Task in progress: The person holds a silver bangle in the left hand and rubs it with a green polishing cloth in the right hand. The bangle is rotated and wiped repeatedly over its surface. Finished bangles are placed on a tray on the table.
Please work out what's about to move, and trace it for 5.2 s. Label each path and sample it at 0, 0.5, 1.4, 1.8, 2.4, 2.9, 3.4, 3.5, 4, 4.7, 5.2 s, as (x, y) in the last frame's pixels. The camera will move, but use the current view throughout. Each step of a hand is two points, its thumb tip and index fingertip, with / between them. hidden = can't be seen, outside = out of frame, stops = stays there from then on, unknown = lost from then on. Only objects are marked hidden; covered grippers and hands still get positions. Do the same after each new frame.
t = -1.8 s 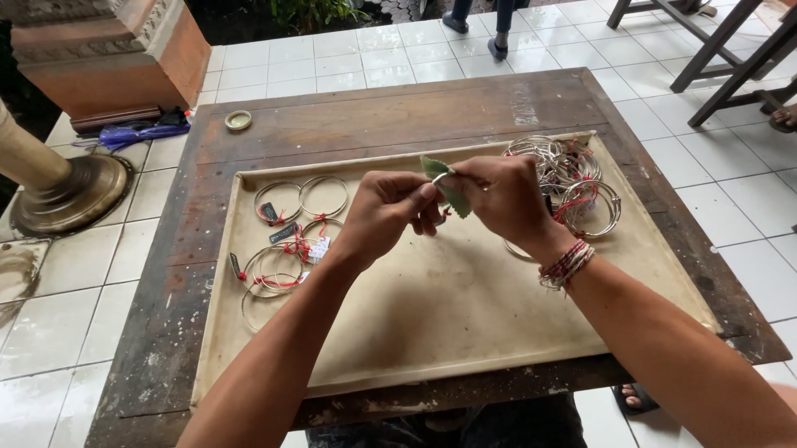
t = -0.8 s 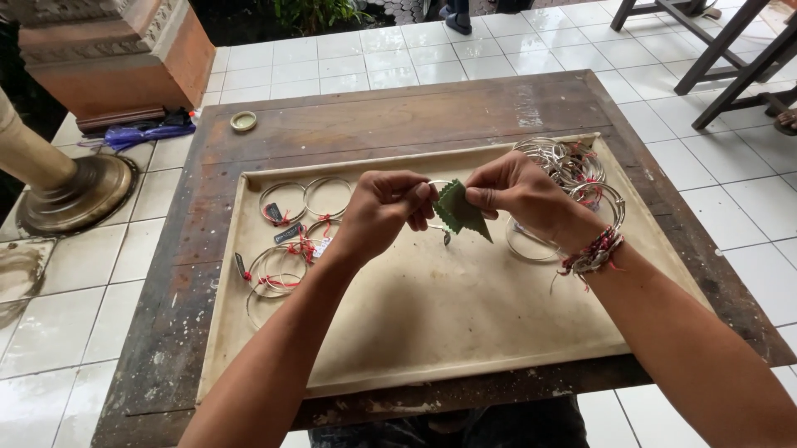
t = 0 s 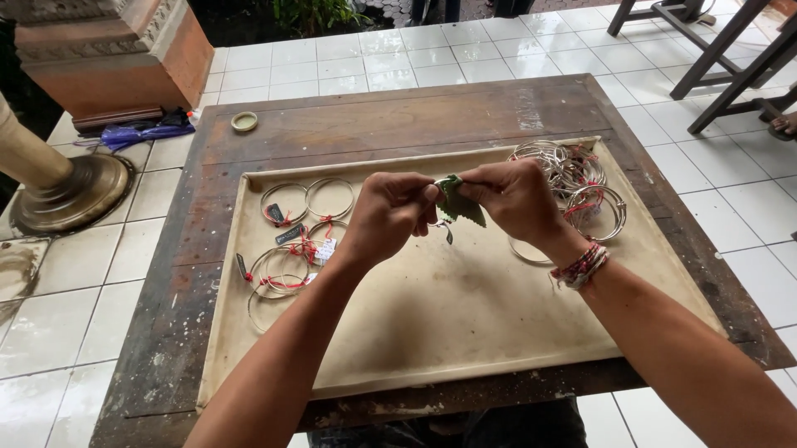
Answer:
green polishing cloth: (460, 202) (449, 187) (445, 186) (454, 180) (453, 169) (456, 191) (455, 185) (440, 189) (457, 184) (443, 177) (454, 183)
silver bangle with tag: (441, 202) (444, 207) (448, 204) (452, 184) (457, 184) (455, 195) (452, 191) (453, 211) (455, 193) stops
left hand: (432, 191)/(447, 196) (438, 187)/(453, 199) (446, 193)/(456, 208) (448, 194)/(460, 199) (459, 201)/(472, 202) (448, 187)/(462, 202) (449, 194)/(463, 208) (449, 202)/(462, 216) (453, 191)/(468, 197) (441, 192)/(463, 197) (445, 196)/(463, 195)
right hand: (457, 189)/(453, 180) (456, 179)/(448, 177) (451, 177)/(444, 177) (458, 176)/(456, 178) (460, 170)/(458, 171) (459, 186)/(455, 182) (457, 175)/(454, 171) (452, 181)/(443, 182) (461, 179)/(459, 181) stops

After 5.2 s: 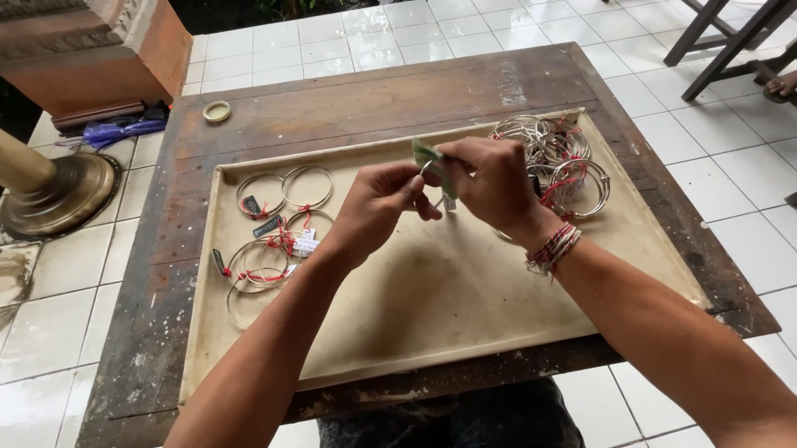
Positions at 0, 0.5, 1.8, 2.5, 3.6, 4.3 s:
green polishing cloth: (432, 164) (425, 162) (432, 163) (430, 166) (444, 197) (433, 176)
silver bangle with tag: (432, 179) (432, 183) (430, 180) (427, 178) (421, 200) (422, 182)
left hand: (424, 178)/(443, 176) (426, 184)/(441, 188) (424, 177)/(441, 179) (419, 177)/(435, 180) (415, 192)/(427, 192) (418, 179)/(428, 185)
right hand: (441, 154)/(432, 154) (437, 156)/(428, 155) (435, 156)/(430, 150) (432, 163)/(428, 157) (431, 188)/(433, 196) (431, 168)/(426, 165)

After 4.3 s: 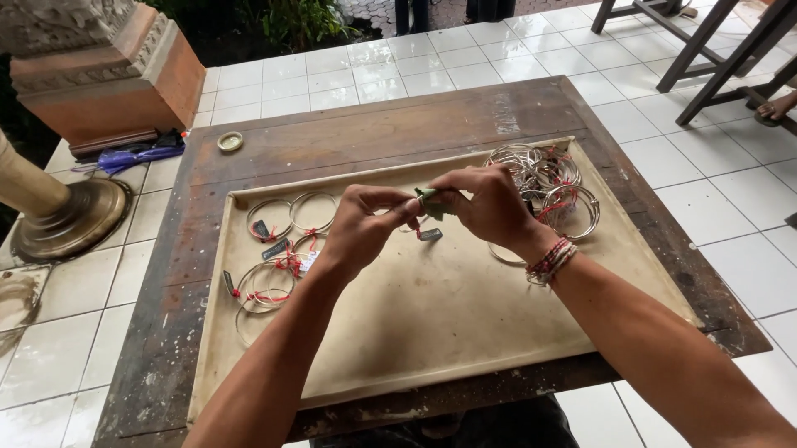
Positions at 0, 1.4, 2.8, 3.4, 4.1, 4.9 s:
green polishing cloth: (431, 202) (517, 191) (468, 148) (440, 206) (454, 239) (452, 234)
silver bangle with tag: (421, 207) (510, 220) (510, 220) hidden hidden hidden
silver bangle with tag: (314, 212) (314, 212) (401, 193) (415, 211) (427, 233) (427, 228)
left hand: (417, 204)/(427, 210) (302, 143)/(311, 140) (385, 194)/(392, 194) (407, 203)/(414, 207) (435, 228)/(434, 243) (432, 221)/(433, 236)
right hand: (430, 194)/(425, 191) (507, 182)/(502, 180) (492, 136)/(479, 142) (452, 194)/(435, 201) (440, 229)/(437, 241) (437, 222)/(434, 234)

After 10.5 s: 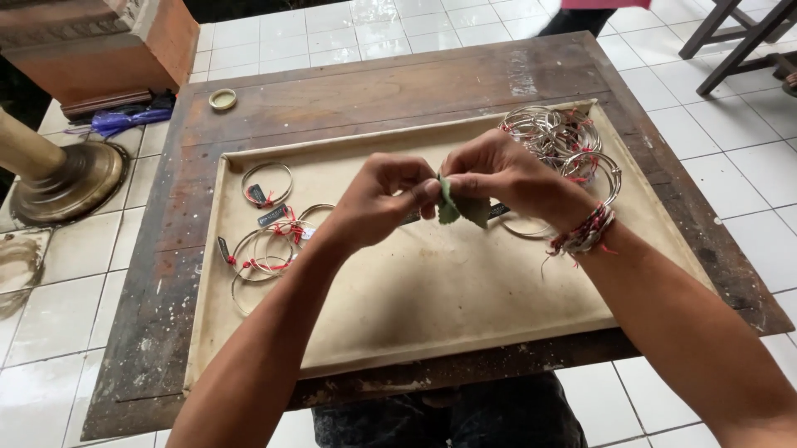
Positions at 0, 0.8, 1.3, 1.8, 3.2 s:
green polishing cloth: (461, 203) (453, 201) (462, 184) (459, 184) (457, 191)
silver bangle with tag: (435, 192) (429, 188) (430, 175) (432, 178) (429, 181)
left hand: (442, 185)/(441, 202) (435, 179)/(433, 197) (422, 163)/(423, 183) (432, 171)/(434, 189) (427, 169)/(429, 190)
right hand: (441, 186)/(442, 202) (442, 189)/(441, 207) (455, 167)/(453, 186) (452, 166)/(445, 185) (447, 173)/(435, 187)

